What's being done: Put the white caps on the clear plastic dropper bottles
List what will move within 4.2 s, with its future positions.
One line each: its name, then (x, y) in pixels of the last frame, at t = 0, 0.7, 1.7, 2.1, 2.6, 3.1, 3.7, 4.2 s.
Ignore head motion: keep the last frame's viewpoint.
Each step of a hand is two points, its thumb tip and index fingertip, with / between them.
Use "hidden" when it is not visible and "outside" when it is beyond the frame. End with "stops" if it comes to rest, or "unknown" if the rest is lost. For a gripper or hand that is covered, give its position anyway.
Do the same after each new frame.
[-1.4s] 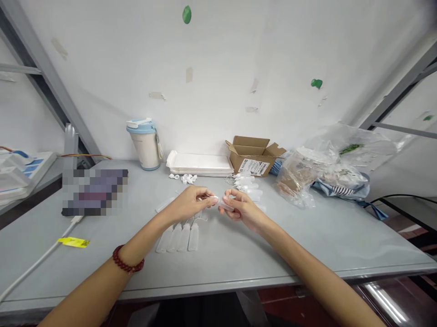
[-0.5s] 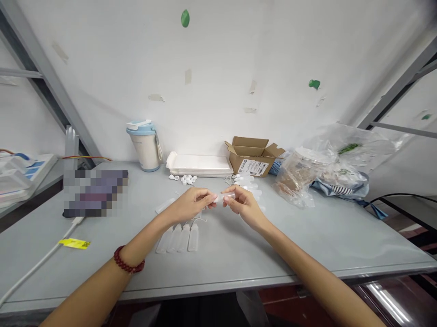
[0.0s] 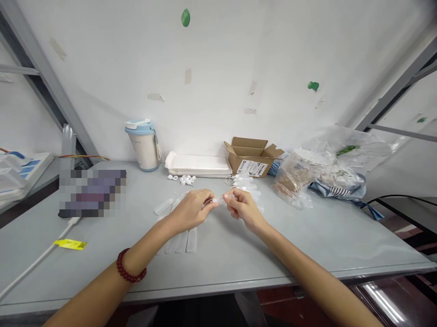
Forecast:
clear plastic dropper bottle: (225, 200) (225, 201) (257, 182) (255, 198) (255, 203) stops
white cap: (215, 201) (217, 201) (248, 182) (246, 198) (247, 201) stops
white cap: hidden hidden hidden hidden (181, 185) (183, 180) (197, 188) (198, 188)
left hand: (217, 203)/(215, 206) (220, 200)/(213, 213) (184, 183)/(190, 182) (184, 183)/(190, 183) (180, 185)/(186, 185) (184, 181)/(187, 180) (201, 189)/(201, 188) (202, 189)/(202, 189)
right hand: (223, 194)/(227, 202) (222, 197)/(228, 206) (250, 179)/(252, 181) (255, 199)/(257, 196) (254, 203)/(258, 198) (255, 188)/(263, 190) (201, 224)/(195, 212) (207, 213)/(204, 211)

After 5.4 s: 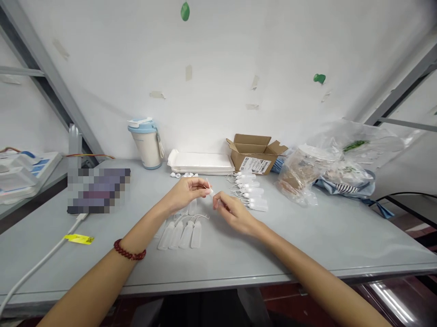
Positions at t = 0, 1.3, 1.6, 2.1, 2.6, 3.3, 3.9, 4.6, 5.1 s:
clear plastic dropper bottle: (214, 200) (220, 193) (222, 192) (220, 194) (221, 193) (222, 196) (222, 193) (239, 182) (256, 176)
white cap: (210, 191) (211, 191) (213, 189) (209, 193) (212, 191) (214, 194) (214, 194) (230, 180) (248, 174)
left hand: (211, 191)/(211, 189) (215, 188)/(210, 200) (215, 191)/(214, 196) (215, 189)/(209, 203) (216, 191)/(216, 200) (217, 193)/(210, 203) (218, 189)/(213, 205) (182, 177)/(185, 176) (175, 182)/(179, 177)
right hand: (219, 206)/(215, 208) (224, 188)/(223, 194) (226, 184)/(229, 197) (224, 193)/(222, 192) (225, 191)/(224, 193) (225, 190)/(226, 196) (225, 192)/(225, 191) (238, 181)/(235, 182) (257, 173)/(254, 173)

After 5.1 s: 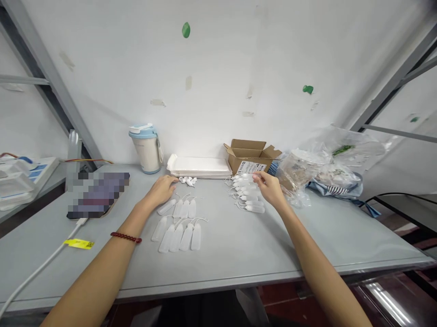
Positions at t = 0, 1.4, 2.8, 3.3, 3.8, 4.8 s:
clear plastic dropper bottle: (186, 238) (186, 238) (213, 198) stops
white cap: (175, 182) hidden (210, 189) stops
right hand: (254, 176)/(251, 176) (202, 240)/(195, 234) (217, 203)/(216, 205) (218, 201)/(220, 203) stops

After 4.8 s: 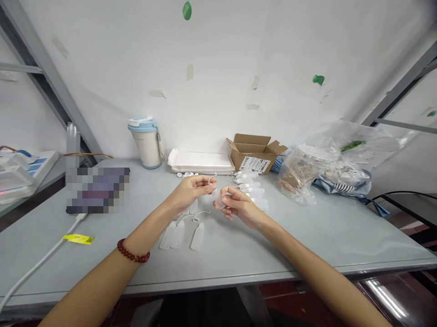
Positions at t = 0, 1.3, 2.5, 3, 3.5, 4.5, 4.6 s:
clear plastic dropper bottle: (218, 197) (223, 198) (229, 196) (247, 182) (254, 178) stops
white cap: (213, 183) (216, 190) (221, 194) (238, 177) (246, 176) stops
clear plastic dropper bottle: (197, 238) (197, 238) (197, 238) (197, 238) (197, 238) (213, 210) (214, 205)
thin dropper nozzle: (196, 219) (196, 219) (196, 219) (196, 219) (197, 218) (206, 201) (207, 195)
left hand: (216, 186)/(218, 181) (218, 187)/(206, 183) (222, 192)/(214, 203) (212, 187)/(212, 189) (195, 217)/(200, 216) (204, 208)/(205, 213) (207, 200)/(208, 204)
right hand: (222, 198)/(225, 198) (224, 194)/(222, 206) (227, 188)/(231, 203) (244, 178)/(242, 188) (253, 178)/(250, 174) (210, 226)/(209, 228) (214, 219)/(210, 220)

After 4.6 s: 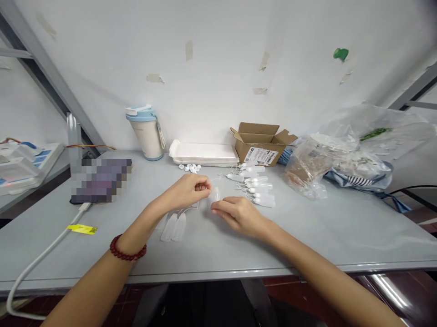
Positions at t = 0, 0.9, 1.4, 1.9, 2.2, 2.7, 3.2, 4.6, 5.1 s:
clear plastic dropper bottle: (216, 198) (216, 198) (220, 192) (227, 185) (226, 186) (225, 186) (224, 185) (226, 185) (224, 189)
thin dropper nozzle: (209, 188) (218, 183) (219, 181) (225, 173) (220, 173) (217, 175) (217, 175) hidden hidden
white cap: hidden hidden hidden hidden hidden (186, 170) (209, 175) (217, 178) (217, 185)
left hand: (209, 193)/(210, 197) (219, 189)/(221, 188) (218, 183)/(217, 182) (197, 170)/(201, 171) (182, 170)/(189, 166) (185, 174)/(189, 175) (210, 175)/(214, 173) (219, 181)/(219, 175) (222, 187)/(217, 184)
right hand: (216, 212)/(212, 213) (220, 210)/(213, 212) (218, 203)/(222, 183) (224, 191)/(227, 176) (224, 190)/(223, 176) (223, 190)/(219, 180) (225, 189)/(220, 181) (228, 190)/(224, 184) (226, 191)/(222, 188)

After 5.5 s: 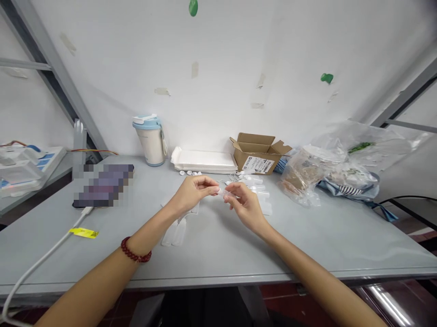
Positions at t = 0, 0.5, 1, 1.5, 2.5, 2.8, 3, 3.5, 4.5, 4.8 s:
clear plastic dropper bottle: (226, 193) (226, 194) (228, 191) (228, 192) (229, 195) (231, 193) (259, 173) (257, 175) (253, 178) (253, 178)
white cap: (218, 190) (218, 191) (218, 189) (220, 189) (220, 193) (222, 190) (251, 169) (247, 173) (244, 176) (244, 176)
left hand: (221, 189)/(219, 189) (222, 192)/(219, 191) (220, 186)/(218, 191) (223, 192)/(224, 195) (222, 195)/(222, 202) (220, 191)/(220, 193) (192, 172)/(193, 175) (198, 182)/(204, 183) (197, 182)/(200, 182) (200, 182)/(203, 180)
right hand: (225, 196)/(226, 192) (227, 195)/(226, 192) (229, 193)/(229, 190) (229, 193)/(229, 191) (230, 195)/(226, 193) (233, 187)/(230, 188) (255, 171)/(255, 170) (255, 176)/(252, 172) (201, 217)/(197, 206) (201, 218)/(199, 210)

